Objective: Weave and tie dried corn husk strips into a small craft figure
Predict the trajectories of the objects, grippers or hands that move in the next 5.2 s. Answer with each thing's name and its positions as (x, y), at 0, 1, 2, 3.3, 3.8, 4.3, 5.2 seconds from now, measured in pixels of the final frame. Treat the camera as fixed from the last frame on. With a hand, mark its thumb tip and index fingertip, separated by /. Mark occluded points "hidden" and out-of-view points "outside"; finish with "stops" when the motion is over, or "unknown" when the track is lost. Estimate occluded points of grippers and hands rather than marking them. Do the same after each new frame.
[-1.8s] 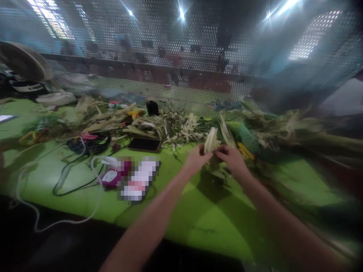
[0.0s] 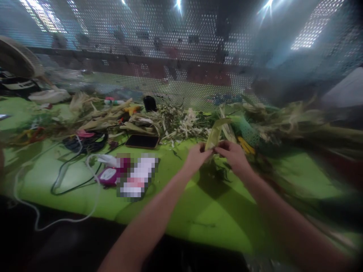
corn husk strip bundle: (214, 140) (220, 146) (204, 143) (210, 147) (211, 146) stops
left hand: (212, 151)/(211, 149) (211, 149)/(211, 148) (207, 144)/(206, 144) (208, 150)/(208, 151) (210, 148)/(208, 151) (168, 123)/(166, 122) (209, 148)/(210, 148)

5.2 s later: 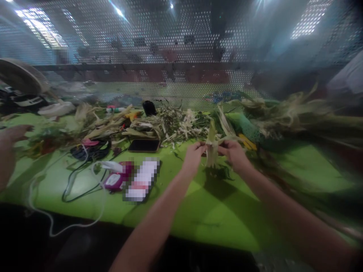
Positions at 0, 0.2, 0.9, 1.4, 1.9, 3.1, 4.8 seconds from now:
corn husk strip bundle: (212, 147) (212, 147) (213, 149) (212, 148) (213, 147) (225, 140) (222, 144)
left hand: (209, 147)/(210, 147) (209, 147)/(211, 146) (208, 149)/(210, 148) (209, 150)/(209, 153) (208, 149)/(209, 151) (192, 136)/(192, 137) (216, 153)/(217, 158)
right hand: (211, 146)/(217, 150) (211, 148)/(217, 146) (211, 149)/(216, 150) (214, 149)/(214, 151) (214, 148)/(214, 152) (220, 141)/(223, 143) (220, 139)/(223, 140)

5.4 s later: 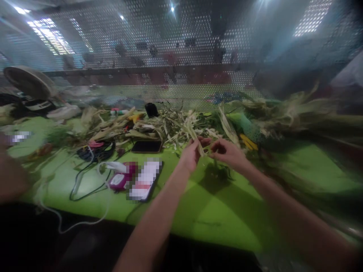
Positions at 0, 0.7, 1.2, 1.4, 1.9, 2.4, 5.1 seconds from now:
corn husk strip bundle: (197, 142) (200, 142) (224, 143) (223, 143) (215, 159) (212, 153) (220, 142)
right hand: (209, 155)/(212, 150) (205, 158)/(212, 156) (217, 142)/(219, 142) (217, 142)/(220, 142) (231, 132)/(235, 126) (213, 152)/(212, 157) (215, 145)/(217, 144)

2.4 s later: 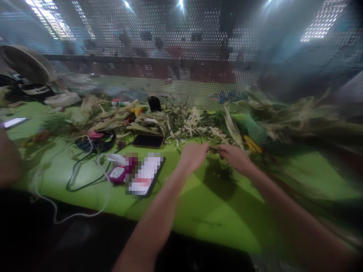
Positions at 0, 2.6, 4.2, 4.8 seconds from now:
corn husk strip bundle: (216, 152) (225, 141) hidden (222, 135)
left hand: (207, 150)/(207, 155) (215, 152)/(219, 153) unknown
right hand: (217, 151)/(215, 156) (220, 144)/(222, 143) (220, 161)/(219, 161) (222, 152)/(222, 151)

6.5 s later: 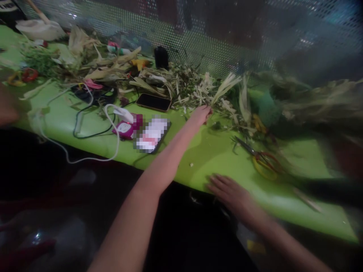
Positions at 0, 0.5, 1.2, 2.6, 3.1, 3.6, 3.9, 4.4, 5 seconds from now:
corn husk strip bundle: (223, 91) (224, 88) (227, 98) (237, 107) (233, 111) (228, 121) (233, 139) (236, 110) (228, 114)
left hand: (213, 106)/(212, 114) (215, 103)/(212, 113) (216, 108)/(212, 117) (220, 116)/(217, 123) (216, 114)/(215, 122) (216, 122)/(215, 130) (220, 132)/(218, 139) (222, 111)/(218, 116) (211, 111)/(211, 116)
right hand: (223, 198)/(210, 186) (260, 219)/(263, 195) (178, 181)/(173, 154) (218, 127)/(219, 124) (217, 127)/(217, 124) (233, 121)/(230, 122) (233, 124)/(231, 125) (228, 124)/(226, 127) (220, 132)/(214, 133)

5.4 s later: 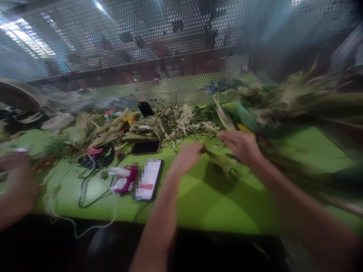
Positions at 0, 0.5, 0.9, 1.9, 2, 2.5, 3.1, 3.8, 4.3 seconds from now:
corn husk strip bundle: (218, 161) (209, 138) (198, 128) (220, 138) (221, 137) (221, 142) (219, 143) (214, 148) (230, 147)
left hand: (202, 150)/(205, 155) (195, 136)/(198, 139) (185, 131)/(187, 134) (204, 141)/(206, 144) (203, 141)/(205, 144) (203, 143)/(205, 147) (203, 143)/(206, 147) (192, 143)/(197, 140) (206, 143)/(210, 144)
right hand: (221, 140)/(216, 138) (218, 148)/(213, 147) (213, 148)/(212, 150) (208, 146)/(207, 144) (208, 145)/(207, 145) (209, 150)/(205, 153) (211, 147)/(206, 147) (216, 146)/(217, 150) (221, 136)/(219, 138)

